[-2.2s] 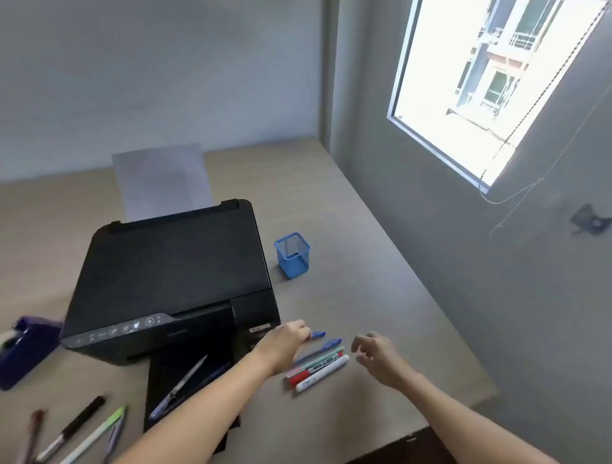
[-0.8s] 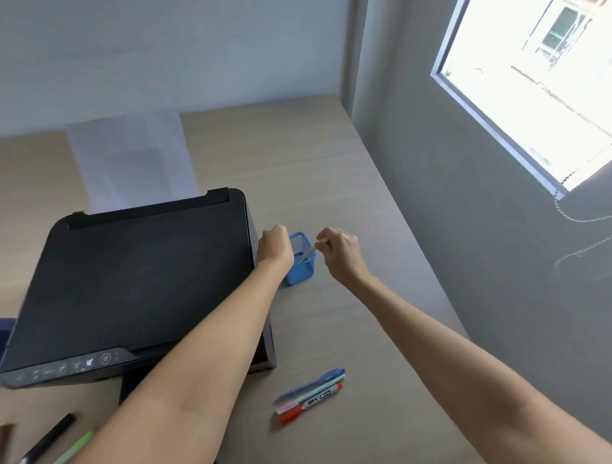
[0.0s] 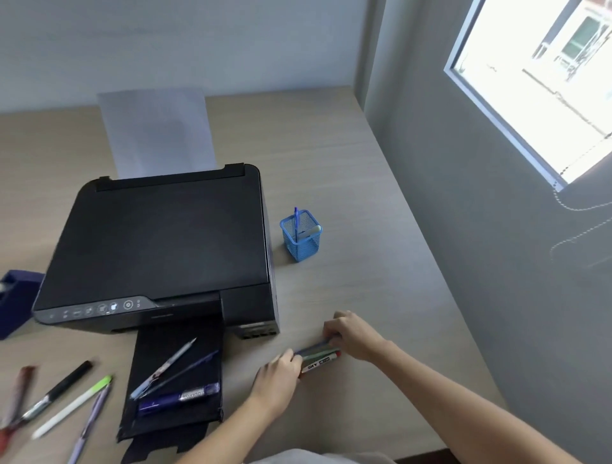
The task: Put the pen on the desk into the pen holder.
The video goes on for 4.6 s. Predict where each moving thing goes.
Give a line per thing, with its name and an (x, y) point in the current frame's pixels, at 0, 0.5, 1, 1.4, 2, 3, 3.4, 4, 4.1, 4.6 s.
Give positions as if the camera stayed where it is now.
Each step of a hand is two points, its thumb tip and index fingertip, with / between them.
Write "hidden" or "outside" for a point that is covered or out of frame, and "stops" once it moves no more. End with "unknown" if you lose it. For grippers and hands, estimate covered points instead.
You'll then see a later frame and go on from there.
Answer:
red-capped whiteboard marker: (317, 364) (306, 343) (295, 228) (290, 225) stops
blue pen and pale green pen bunch: (315, 352) (307, 364) (343, 277) (314, 226) (310, 234) stops
thin dark blue pen: (180, 373) (180, 373) (180, 373) (180, 373) (180, 373) (196, 360) (332, 324) (322, 219) (319, 216) (311, 223)
blue marker and light blue pen bunch: (172, 385) (172, 385) (172, 385) (172, 385) (172, 385) (196, 389) (180, 318) (292, 228) (298, 229) (292, 234)
left hand: (297, 377)/(296, 364) (292, 347)/(281, 349) (276, 220)/(279, 221) (286, 223)/(287, 221) (147, 342)/(152, 348) (169, 407)/(169, 385) (153, 337)/(132, 348) (277, 230)/(279, 226) (284, 230)/(281, 229) (297, 206)/(290, 203)
right hand: (333, 343)/(329, 340) (336, 349)/(338, 350) (371, 290)/(373, 296) (341, 222)/(334, 225) (307, 302)/(307, 304) (239, 362)/(231, 351) (367, 339)/(363, 344) (341, 208)/(343, 214) (334, 206)/(336, 212) (322, 201)/(323, 203)

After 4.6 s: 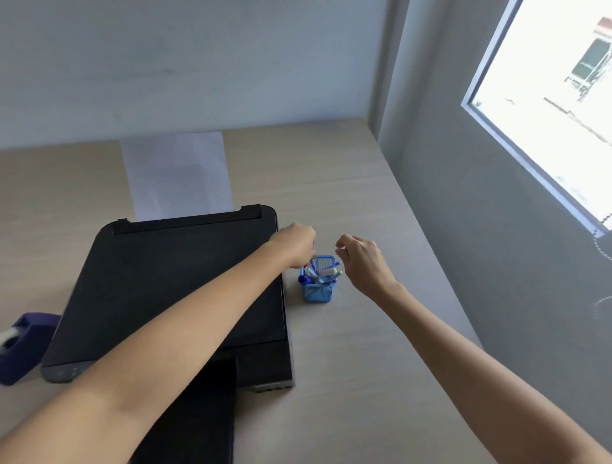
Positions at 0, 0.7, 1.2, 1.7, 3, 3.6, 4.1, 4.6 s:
red and black marker bunch: (31, 459) (31, 459) (52, 433) (30, 435) (273, 258) (319, 259) (305, 244) (305, 244)
green-capped white pen and purple pen bunch: outside outside outside (75, 460) (355, 253) (327, 274) (320, 235) (320, 235)
blue mesh pen holder: (318, 281) (318, 281) (318, 281) (318, 281) (318, 281) (318, 281) (318, 281) (317, 261)
left hand: (315, 253)/(307, 247) (7, 436)/(4, 447) (44, 451)/(45, 438) (20, 463)/(14, 460) (268, 260)/(276, 256) (313, 251)/(314, 255) (318, 228)/(312, 252) (298, 222)/(306, 240)
right hand: (340, 247)/(342, 248) (31, 418)/(39, 419) outside outside/(83, 447) (341, 256)/(339, 257) (326, 269)/(331, 266) (333, 287)/(339, 277) (336, 260)/(325, 249)

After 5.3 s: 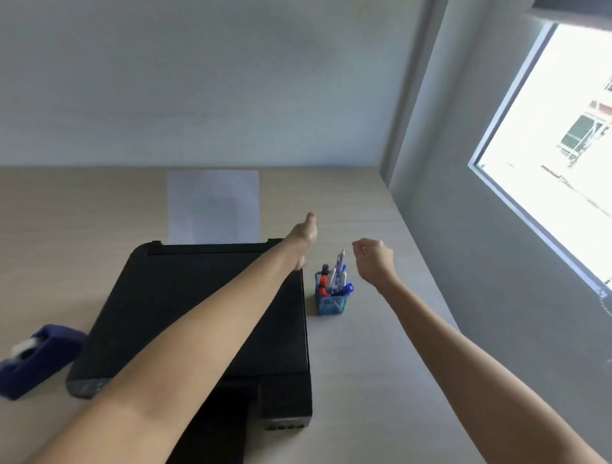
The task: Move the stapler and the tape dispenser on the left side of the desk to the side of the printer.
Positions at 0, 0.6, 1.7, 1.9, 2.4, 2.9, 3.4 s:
red hole-punch stapler: hidden hidden outside outside (280, 356) (346, 349) (334, 335)
blue tape dispenser: (40, 359) (40, 359) (17, 370) (9, 320) (335, 243) (405, 311) (372, 306)
left hand: (310, 214)/(306, 232) outside outside outside (277, 371)/(285, 336) (359, 360)/(348, 338) (343, 343)/(332, 324)
right hand: (362, 253)/(355, 259) (67, 314)/(66, 317) outside/(18, 358) (2, 331)/(32, 308) (344, 253)/(369, 250) (408, 315)/(426, 317) (369, 312)/(388, 312)

